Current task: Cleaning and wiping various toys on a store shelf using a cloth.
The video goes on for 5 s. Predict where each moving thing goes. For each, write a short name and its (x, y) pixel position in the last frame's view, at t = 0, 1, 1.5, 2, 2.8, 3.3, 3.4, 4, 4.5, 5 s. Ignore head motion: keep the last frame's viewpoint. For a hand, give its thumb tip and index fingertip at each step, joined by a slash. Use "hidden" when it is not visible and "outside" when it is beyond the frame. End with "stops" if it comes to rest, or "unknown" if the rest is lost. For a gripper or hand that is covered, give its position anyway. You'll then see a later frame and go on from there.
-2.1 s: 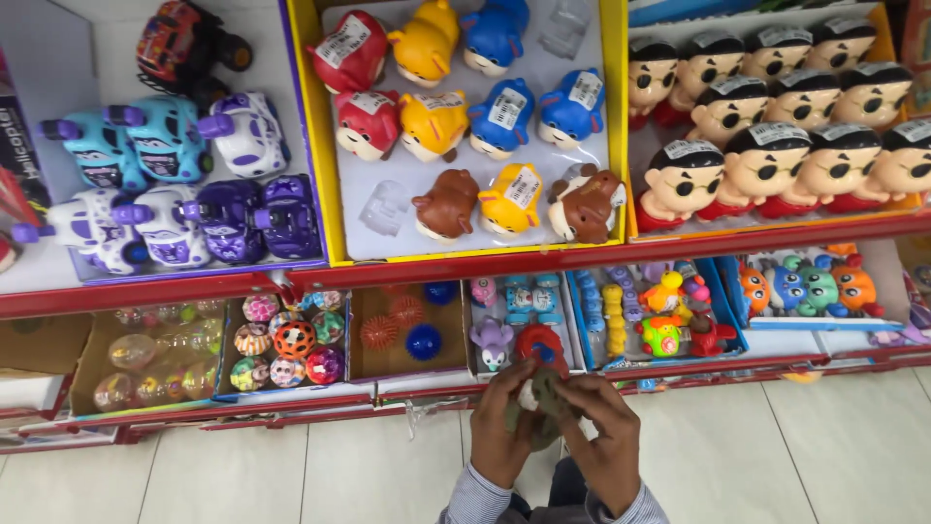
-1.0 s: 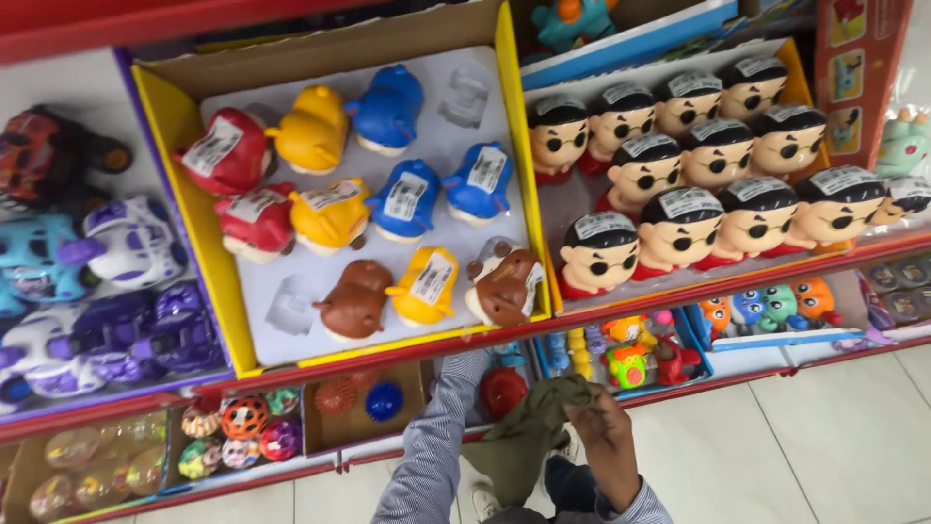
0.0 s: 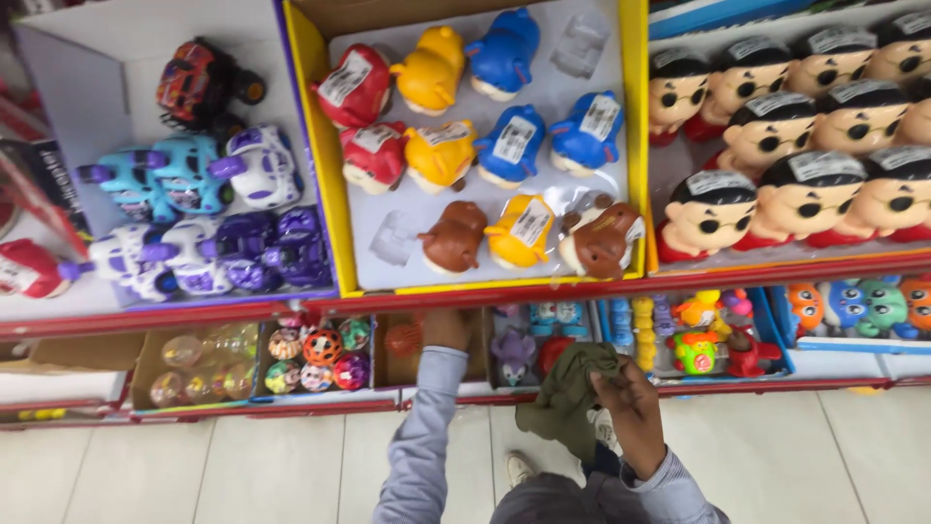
olive green cloth: (567, 396) (525, 445) (582, 471) (584, 506) outside outside outside outside outside outside
blue spiky ball: (442, 366) (453, 436) (510, 516) outside outside outside outside outside outside outside
left hand: (478, 305)/(463, 289) (425, 388)/(459, 397) (469, 465)/(508, 466) (457, 498)/(489, 494) (367, 521)/outside (365, 501)/outside (369, 502)/outside (374, 504)/outside (387, 498)/(420, 522) (402, 492)/(436, 520)
right hand: (597, 378)/(594, 357) (573, 418)/(568, 393) (615, 466)/(609, 439) (617, 504)/(612, 469) outside outside outside outside outside outside

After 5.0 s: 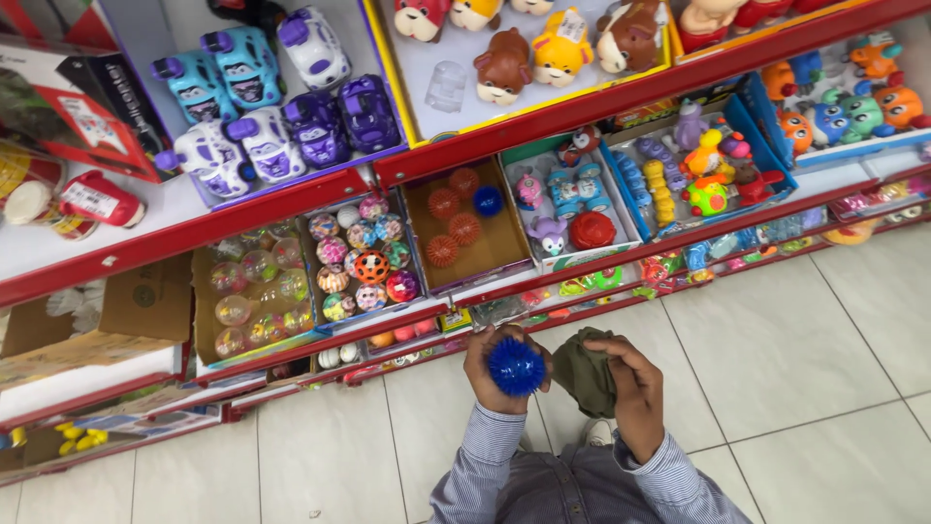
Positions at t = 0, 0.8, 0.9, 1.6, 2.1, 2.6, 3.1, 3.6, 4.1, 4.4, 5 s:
olive green cloth: (585, 370) (614, 404) (613, 401) (611, 407) (597, 402) (555, 408) (506, 417) (510, 396) (512, 375) (525, 354) (517, 345)
blue spiky ball: (515, 365) (617, 341) (619, 342) (623, 352) (608, 353) (558, 354) (509, 362) (480, 370) (470, 355) (467, 332) (476, 337)
left hand: (483, 327)/(518, 340) (610, 366)/(618, 307) (608, 369)/(614, 302) (623, 371)/(613, 312) (600, 358)/(593, 318) (544, 359)/(539, 324) (494, 373)/(491, 333) (466, 370)/(477, 341) (481, 371)/(475, 328) (482, 348)/(446, 304) (514, 355)/(472, 296)
right hand: (615, 356)/(588, 346) (611, 363)/(619, 329) (616, 359)/(619, 331) (636, 364)/(624, 337) (615, 364)/(610, 338) (567, 364)/(566, 338) (513, 370)/(519, 348) (523, 386)/(519, 341) (516, 395)/(517, 363) (543, 370)/(539, 346) (535, 348)/(515, 329)

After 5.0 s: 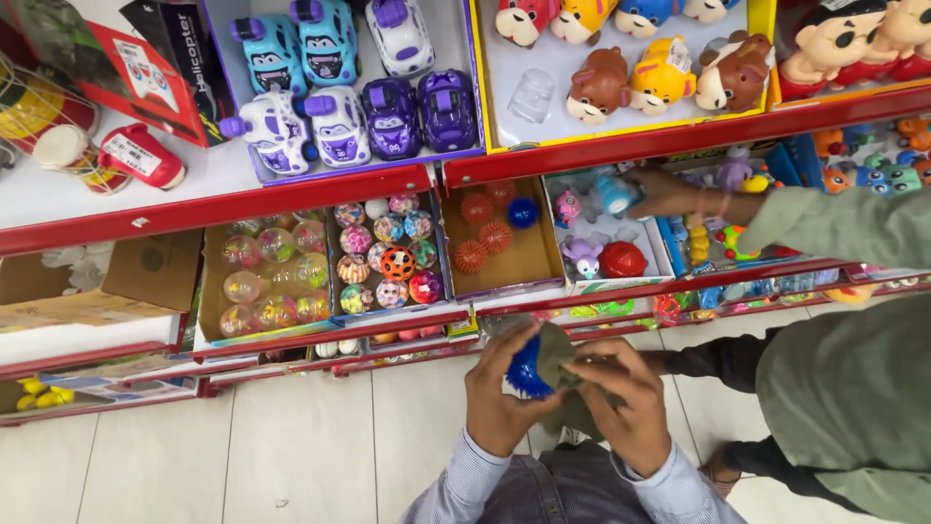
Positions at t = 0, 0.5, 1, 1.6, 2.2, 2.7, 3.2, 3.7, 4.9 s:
olive green cloth: (567, 378) (568, 352) (596, 357) (591, 369) (567, 348) (606, 361) (625, 336) (608, 328) (557, 323)
blue spiky ball: (529, 365) (539, 375) (557, 370) (553, 364) (547, 366) (562, 365) (518, 265) (528, 280) (546, 261)
blue spiky ball: (522, 213) (522, 213) (522, 213) (522, 213) (522, 213) (522, 213) (522, 213) (522, 213) (530, 310)
left hand: (564, 388)/(535, 323) (563, 388)/(552, 321) (585, 397)/(558, 342) (580, 391)/(554, 332) (570, 387)/(553, 341) (585, 398)/(556, 344) (533, 277)/(507, 255) (532, 266)/(518, 264) (531, 338)/(524, 279)
right hand: (585, 383)/(570, 362) (600, 385)/(579, 362) (607, 369)/(602, 343) (599, 380)/(598, 358) (587, 386)/(583, 365) (613, 349)/(608, 330) (646, 332)/(637, 309) (613, 330)/(619, 297) (581, 354)/(567, 336)

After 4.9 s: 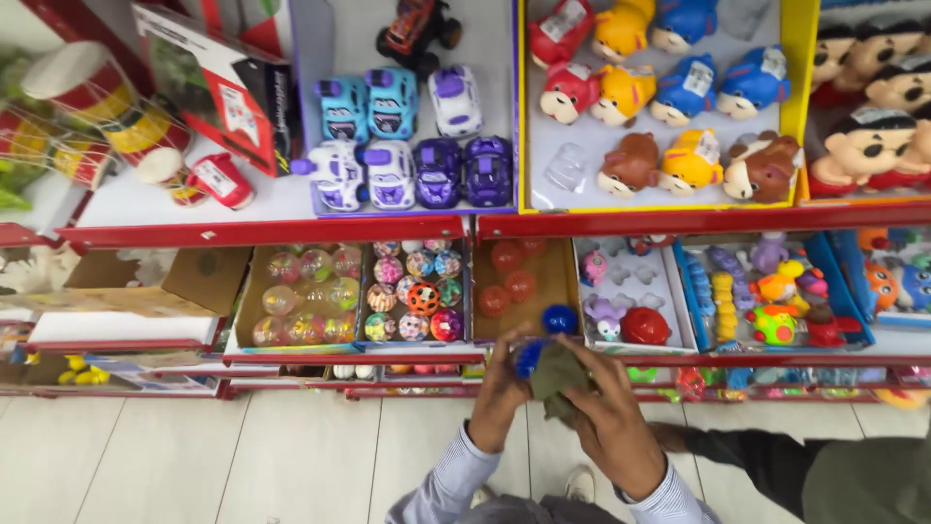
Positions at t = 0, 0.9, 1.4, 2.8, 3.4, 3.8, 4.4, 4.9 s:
olive green cloth: (557, 376) (596, 350) (631, 375) (638, 405) (662, 402) (661, 398) (659, 402) (620, 374)
blue spiky ball: (529, 358) (577, 401) (598, 408) (573, 419) (624, 428) (626, 428) (621, 422) (537, 350)
left hand: (529, 386)/(531, 327) (597, 439)/(564, 356) (597, 436)/(582, 370) (510, 376)/(558, 379) (562, 372)/(608, 390) (563, 375)/(607, 403) (545, 374)/(601, 394) (493, 321)/(520, 331)
right hand: (578, 411)/(565, 390) (588, 405)/(586, 359) (627, 381)/(624, 362) (644, 397)/(652, 366) (670, 402)/(673, 368) (667, 398)/(667, 377) (661, 408)/(664, 380) (622, 380)/(629, 359)

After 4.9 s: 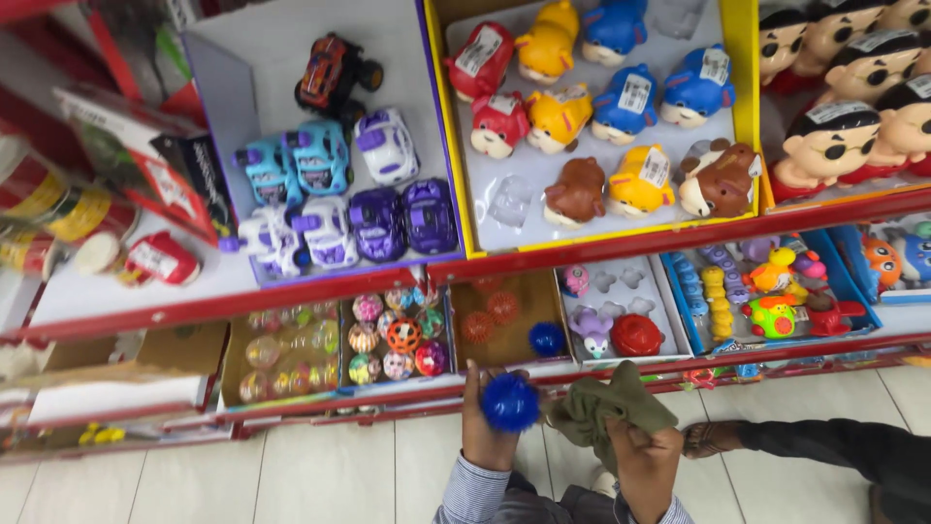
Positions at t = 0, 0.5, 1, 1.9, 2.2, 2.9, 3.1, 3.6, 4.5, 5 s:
olive green cloth: (608, 410) (602, 394) (624, 413) (576, 398) (586, 395) (589, 395) (589, 394) (577, 390) (595, 396) (590, 400)
blue spiky ball: (509, 403) (497, 361) (501, 364) (532, 305) stops
orange spiky ball: (502, 307) (502, 307) (502, 307) (504, 315) (505, 317) (492, 341) (493, 351) (506, 368) (515, 381) (521, 384)
left hand: (466, 367)/(496, 374) (480, 339)/(504, 335) (476, 336)/(493, 338) (521, 331)/(511, 300) (483, 309)/(505, 289) (467, 312)/(488, 316) (467, 321)/(480, 322) (479, 339)/(502, 341) (486, 347)/(507, 360) (489, 348)/(510, 359)
right hand: (610, 417)/(617, 393) (615, 394)/(624, 372) (628, 415)/(637, 392) (607, 418)/(617, 379) (606, 412)/(614, 372) (597, 412)/(599, 368) (595, 413)/(599, 371) (588, 416)/(594, 408) (600, 420)/(612, 379) (592, 418)/(614, 371)

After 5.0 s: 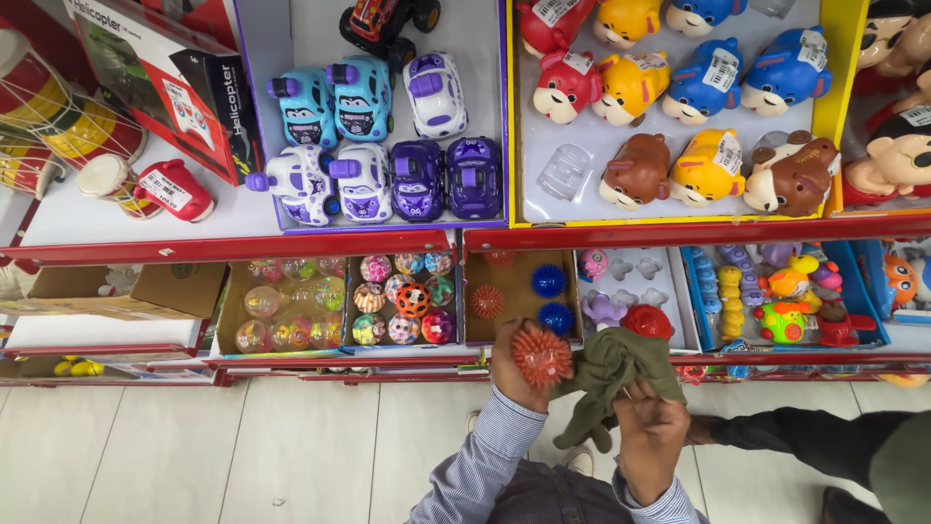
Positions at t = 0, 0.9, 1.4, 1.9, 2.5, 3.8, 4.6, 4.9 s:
olive green cloth: (614, 376) (626, 409) (585, 393) (603, 376) (598, 388) (594, 352) (560, 373) (582, 379)
orange spiky ball: (541, 355) (558, 400) (534, 347) (526, 312) stops
orange spiky ball: (486, 301) (486, 301) (486, 301) (486, 301) hidden (546, 313) (535, 325) (529, 330)
left hand: (512, 317)/(533, 329) (558, 359)/(569, 375) (539, 350)/(531, 339) (540, 329)/(527, 302) (495, 308)/(503, 282) (542, 319)/(528, 287) (515, 327)/(540, 309) (515, 331)/(513, 303)
right hand: (614, 394)/(641, 350) (600, 414)/(617, 400) (607, 384)/(594, 373) (608, 413)/(634, 387) (617, 376)/(628, 352) (583, 344)/(592, 332) (570, 378)/(559, 362) (600, 361)/(599, 353)

